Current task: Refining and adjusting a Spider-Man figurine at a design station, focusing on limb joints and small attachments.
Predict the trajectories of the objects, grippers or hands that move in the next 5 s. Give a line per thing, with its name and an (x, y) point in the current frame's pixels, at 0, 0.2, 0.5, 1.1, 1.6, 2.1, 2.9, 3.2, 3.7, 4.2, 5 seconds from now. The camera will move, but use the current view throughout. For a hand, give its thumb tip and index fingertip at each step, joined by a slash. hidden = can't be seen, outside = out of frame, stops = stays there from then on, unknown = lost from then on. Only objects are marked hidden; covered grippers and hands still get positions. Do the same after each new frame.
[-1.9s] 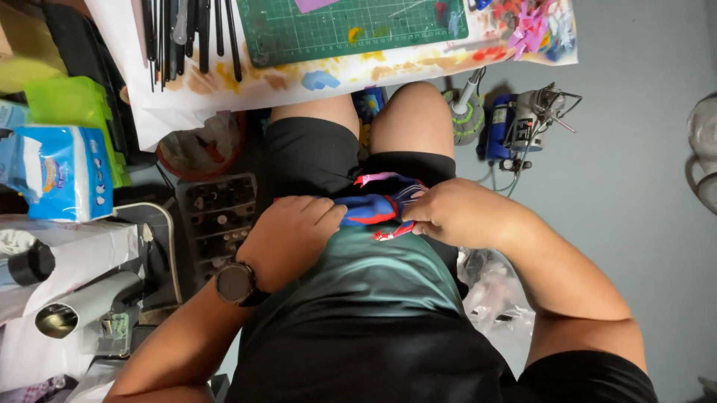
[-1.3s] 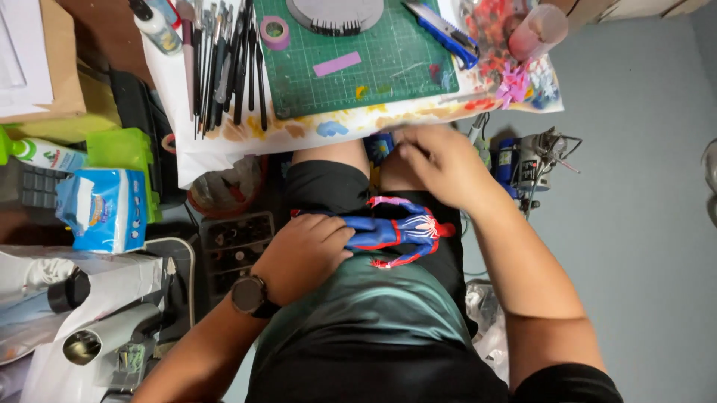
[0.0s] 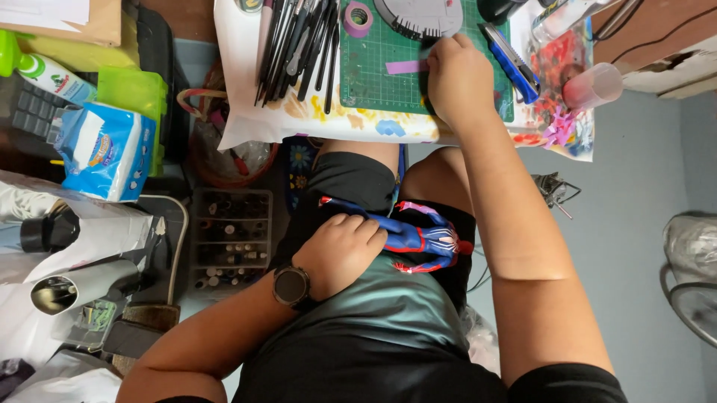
red and blue Spider-Man figurine: (400, 236) (399, 236) (400, 237) (399, 237) (398, 237) (399, 237) (406, 231) (417, 227) (416, 223) (406, 225) (405, 223)
thin strip of pink masking tape: (408, 65) (408, 65) (408, 65) (408, 65) (408, 65) (411, 62) (449, 240) (452, 274) (428, 273) (428, 268) (427, 262)
left hand: (368, 243)/(371, 245) (365, 245)/(370, 245) (366, 244)/(371, 245) (366, 240)/(370, 246) (363, 240)/(368, 246) (366, 240)/(370, 245) (384, 236)/(389, 229) (397, 228)/(404, 220) (405, 239)/(414, 229) (407, 273)/(408, 249) (417, 271)/(421, 250)
right hand: (437, 56)/(438, 63) (440, 51)/(437, 56) (434, 57)/(428, 59) (437, 57)/(433, 63) (445, 53)/(441, 59) (438, 55)/(438, 61) (455, 232)/(456, 236) (458, 270)/(461, 273) (438, 269)/(442, 272) (441, 266)/(444, 267) (434, 263)/(439, 269)

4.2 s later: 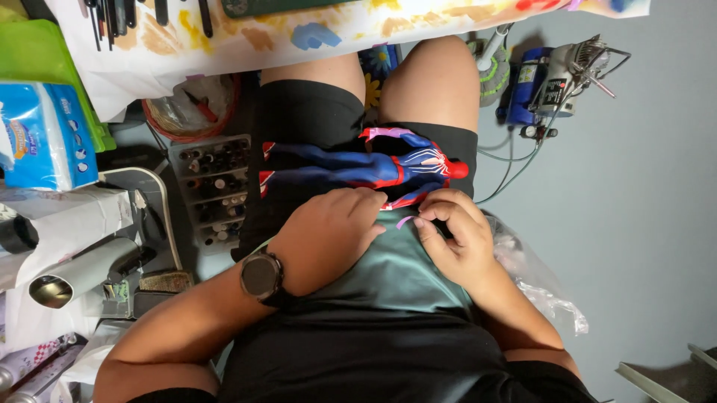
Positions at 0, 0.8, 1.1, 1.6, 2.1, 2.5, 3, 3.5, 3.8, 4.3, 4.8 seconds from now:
thin strip of pink masking tape: (404, 221) (403, 212) (404, 213) (398, 210) stops
left hand: (384, 228)/(380, 199) (396, 222)/(398, 196) (395, 220)/(398, 195) (395, 218)/(396, 196) (395, 224)/(397, 196) (396, 216)/(395, 196) (396, 212)/(393, 197) stops
right hand: (420, 216)/(424, 217) (412, 213)/(420, 219) (415, 210)/(423, 218) (409, 206)/(416, 216) (408, 207)/(414, 216) (408, 206)/(412, 216) (409, 206)/(415, 217) (408, 207)/(414, 215) (408, 207)/(414, 215) (401, 205)/(414, 215) (402, 208)/(416, 218)

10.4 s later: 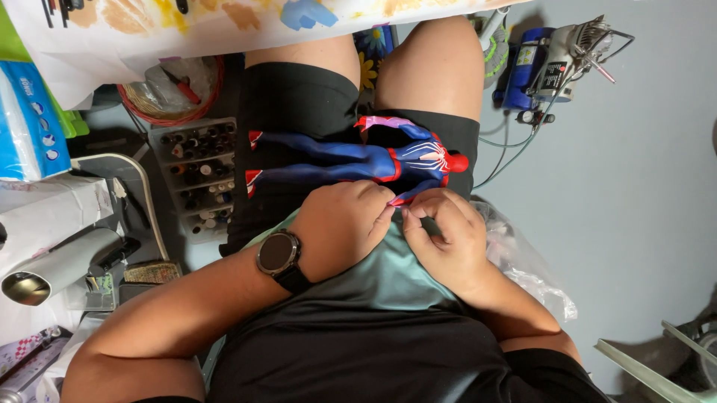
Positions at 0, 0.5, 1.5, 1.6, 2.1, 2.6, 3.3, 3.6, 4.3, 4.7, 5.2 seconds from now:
left hand: (392, 200)/(389, 201) (391, 196)/(379, 204) (388, 197)/(374, 213) (388, 199)/(377, 212) (386, 194)/(377, 212) (390, 200)/(386, 206) (386, 197)/(386, 205) (386, 198)/(386, 202) (389, 199)/(389, 204) (386, 198)/(386, 204) (388, 196)/(381, 207)
right hand: (406, 205)/(415, 215) (407, 203)/(416, 215) (404, 201)/(414, 213) (405, 201)/(414, 214) (403, 204)/(413, 213) (412, 204)/(419, 209) (411, 202)/(419, 210) (423, 197)/(432, 198) (417, 196)/(413, 191) (414, 204)/(410, 197) (412, 203)/(415, 206)

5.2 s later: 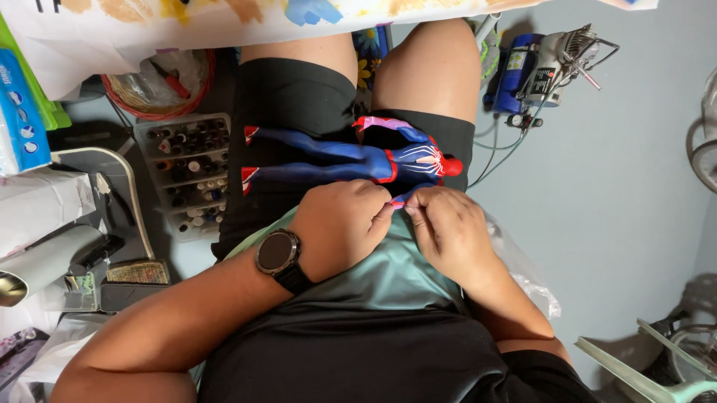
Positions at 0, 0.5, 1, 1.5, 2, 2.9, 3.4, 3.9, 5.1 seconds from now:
left hand: (387, 197)/(379, 207) (386, 196)/(371, 215) (387, 196)/(370, 216) (387, 196)/(367, 219) (385, 197)/(369, 216) (382, 204)/(367, 216) (385, 204)/(371, 211) (384, 206)/(373, 207) (387, 203)/(378, 199)
right hand: (409, 204)/(412, 207) (409, 203)/(412, 206) (409, 204)/(413, 203) (413, 203)/(412, 201) (401, 205)/(416, 199) (399, 203)/(418, 194) (393, 205)/(417, 193) (396, 203)/(417, 190) (416, 195)/(419, 180)

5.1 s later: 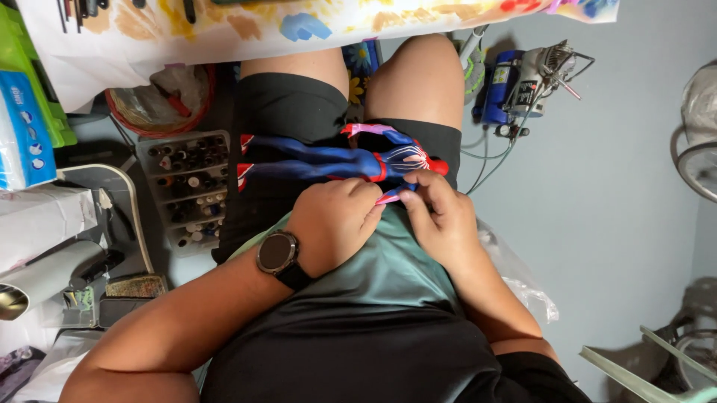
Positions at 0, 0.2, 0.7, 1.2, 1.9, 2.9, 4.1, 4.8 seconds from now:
thin strip of pink masking tape: (389, 200) (388, 200) (388, 201) (381, 212) stops
left hand: (378, 203)/(371, 199) (378, 203)/(369, 200) (376, 203)/(370, 200) (365, 220)/(361, 195) outside outside outside outside
right hand: (405, 194)/(408, 180) (404, 193)/(406, 180) (406, 191)/(404, 181) (406, 195)/(407, 181) outside outside outside outside

